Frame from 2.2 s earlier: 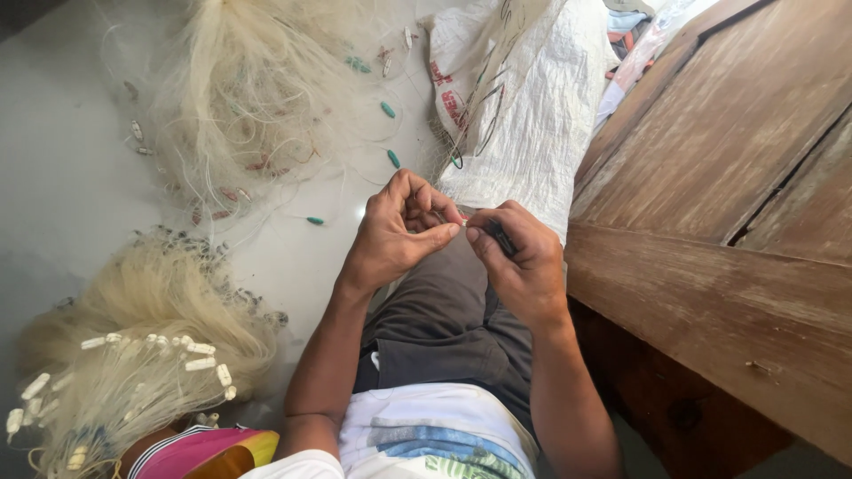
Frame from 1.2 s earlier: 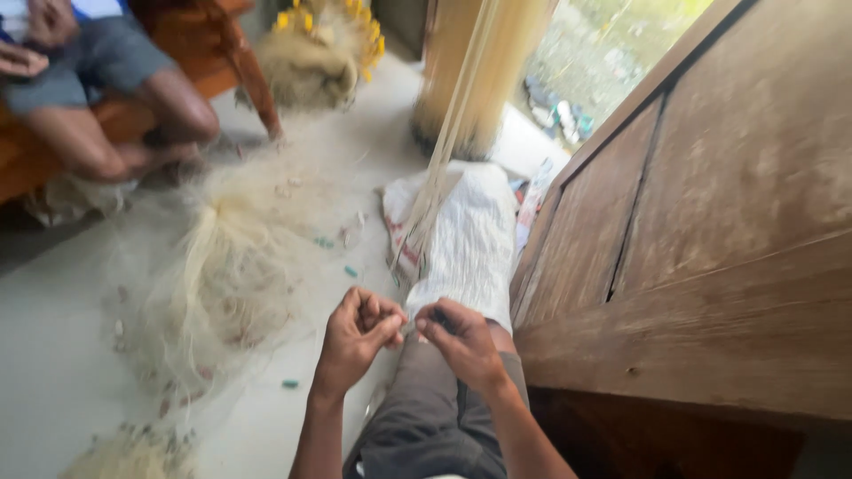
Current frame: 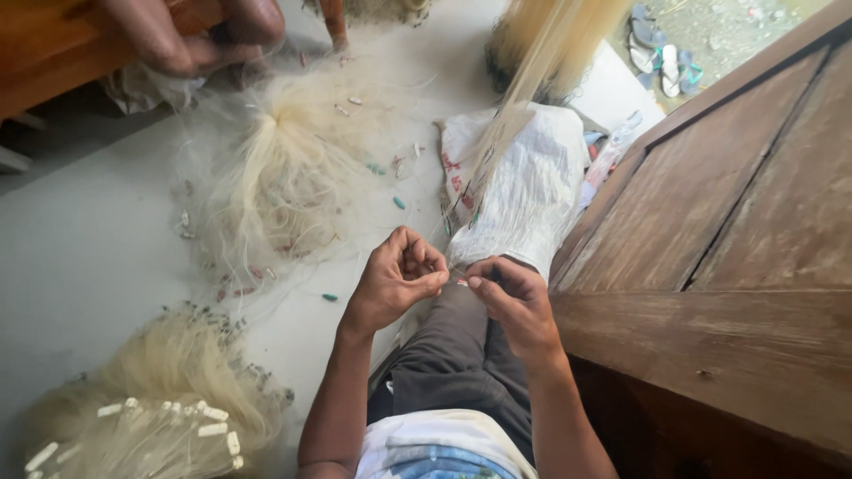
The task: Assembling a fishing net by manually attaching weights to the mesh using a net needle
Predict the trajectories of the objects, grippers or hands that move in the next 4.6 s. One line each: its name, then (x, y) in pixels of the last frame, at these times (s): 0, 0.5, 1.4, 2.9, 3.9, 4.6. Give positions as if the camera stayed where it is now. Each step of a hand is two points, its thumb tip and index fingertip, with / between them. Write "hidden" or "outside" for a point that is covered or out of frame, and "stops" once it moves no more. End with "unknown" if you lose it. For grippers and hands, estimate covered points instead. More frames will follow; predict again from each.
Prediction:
dark net needle: (495, 279) (496, 282) (506, 266) (501, 357) (446, 206) (559, 320)
stretched pale nylon fishing net: (495, 140) (480, 145) (465, 137) (481, 163) (459, 111) (456, 112)
left hand: (446, 278)/(423, 262) (444, 276)/(418, 263) (419, 245)/(405, 246) (412, 236)/(390, 244) (399, 240)/(367, 247) (401, 232)/(362, 238)
right hand: (471, 279)/(468, 279) (477, 283)/(474, 284) (509, 272)/(504, 249) (500, 355)/(489, 356) (453, 209)/(436, 213) (552, 323)/(551, 310)

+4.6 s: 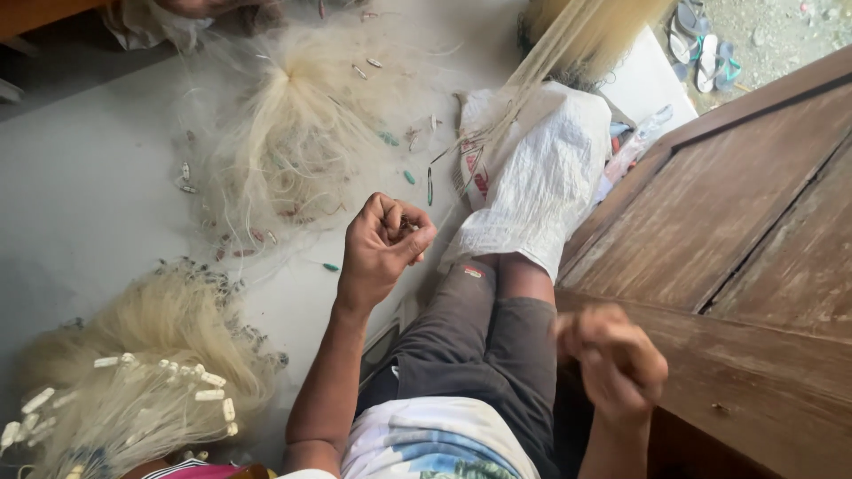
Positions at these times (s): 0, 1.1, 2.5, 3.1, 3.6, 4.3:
dark net needle: (595, 349) (477, 251) (528, 293) (504, 247) (520, 254) (517, 252)
stretched pale nylon fishing net: (509, 106) (521, 123) (535, 129) stops
left hand: (431, 230)/(390, 232) (457, 253)/(419, 252) (461, 252)/(435, 249) (471, 254)/(443, 247) (461, 248)/(441, 246) (463, 242)/(441, 243)
right hand: (586, 349)/(589, 338) (471, 254)/(456, 262) (505, 294)/(500, 282) (496, 245)/(498, 236) (514, 257)/(524, 235) (515, 261)/(538, 217)

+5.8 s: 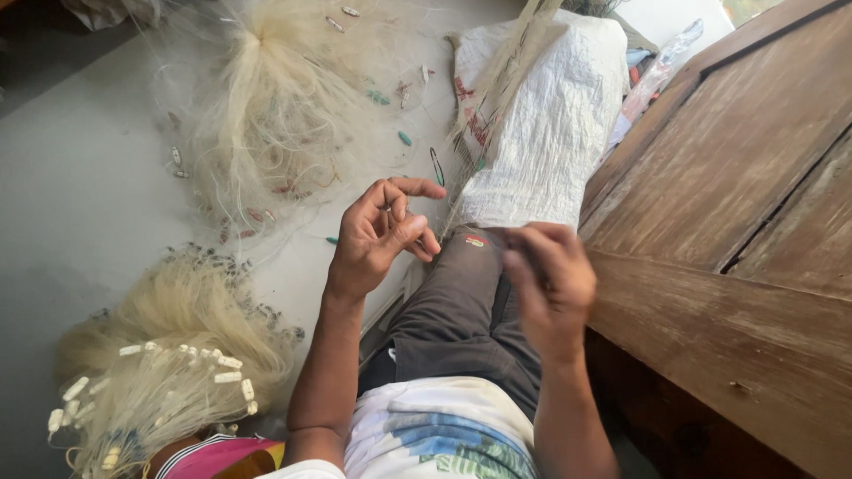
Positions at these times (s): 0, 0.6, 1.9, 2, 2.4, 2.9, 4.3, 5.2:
dark net needle: (526, 253) (523, 327) (477, 371) (477, 373) (464, 380) (451, 392) (498, 426) (471, 235)
stretched pale nylon fishing net: (499, 82) (487, 96) (473, 117) (473, 119) (476, 130) (466, 142) (520, 126) (513, 82)
left hand: (419, 216)/(400, 222) (424, 227)/(400, 231) (422, 246)/(396, 253) (424, 249)/(397, 254) (427, 262)/(398, 264) (421, 282)/(391, 285) (461, 259)/(427, 258) (426, 224)/(386, 238)
right hand: (514, 255)/(515, 237) (503, 312)/(500, 311) (470, 358)/(458, 358) (471, 360)/(457, 364) (456, 369)/(451, 375) (445, 382)/(440, 385) (482, 413)/(472, 408) (469, 238)/(471, 217)

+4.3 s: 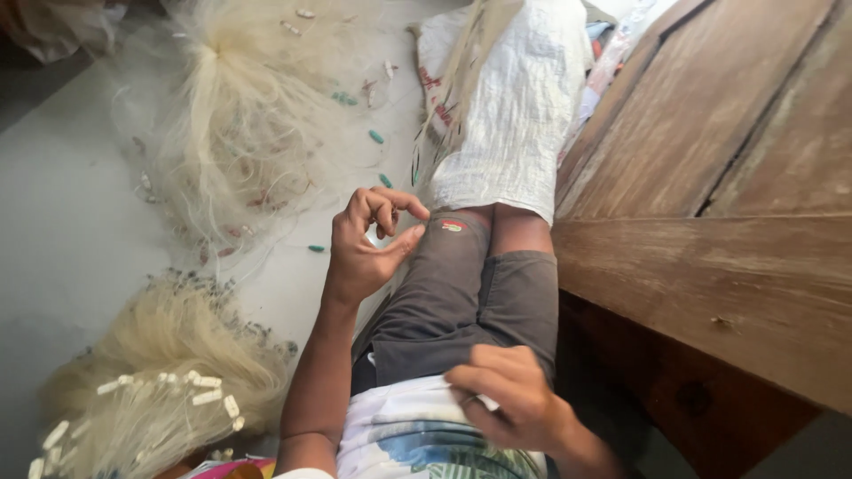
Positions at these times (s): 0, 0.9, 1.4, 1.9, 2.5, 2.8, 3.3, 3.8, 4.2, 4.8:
dark net needle: (474, 392) (426, 200) (427, 198) (486, 209) (439, 202) (428, 199) (431, 188) (481, 215) (505, 238) (532, 242)
stretched pale nylon fishing net: (459, 80) (443, 33) (467, 37) (450, 35) (451, 41) (450, 48) (444, 51) (443, 56) (442, 54) (441, 63)
left hand: (420, 228)/(383, 229) (377, 193)/(338, 213) (399, 195)/(363, 213) (401, 192)/(363, 217) (398, 195)/(361, 222) (402, 197)/(364, 224) (407, 198)/(377, 221) (387, 205)/(357, 216) stops
right hand: (457, 381)/(446, 378) (425, 205)/(423, 181) (424, 208)/(427, 181) (505, 217)/(507, 208) (435, 200)/(422, 192) (428, 199)/(417, 190) (425, 187)/(427, 172) (457, 213)/(461, 193) (483, 224)/(483, 222) (511, 225)/(509, 223)

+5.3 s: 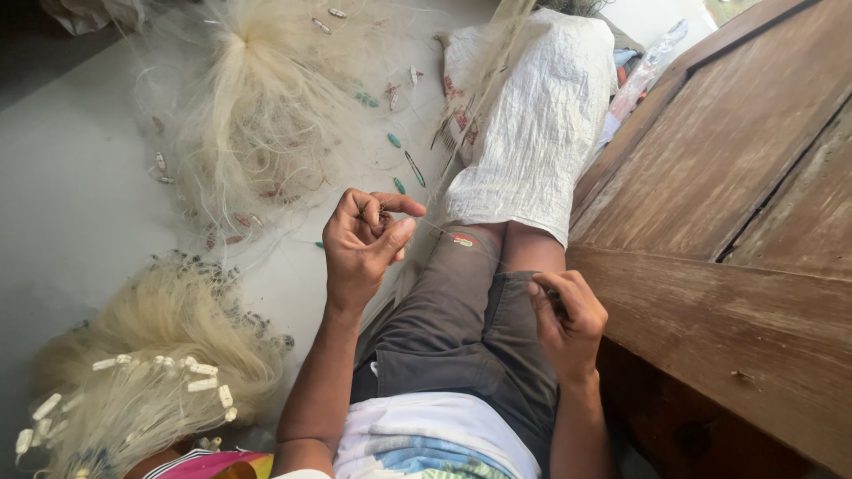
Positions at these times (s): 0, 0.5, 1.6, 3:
dark net needle: (554, 299) (482, 391) (452, 239) (465, 240)
stretched pale nylon fishing net: (482, 82) (472, 94) (457, 107) (494, 106)
left hand: (410, 218)/(373, 227) (413, 243)/(382, 251) (384, 243)/(364, 256) (439, 251)/(403, 242)
right hand: (533, 282)/(532, 280) (475, 379)/(473, 382) (453, 234)/(431, 238) (451, 252)/(447, 226)

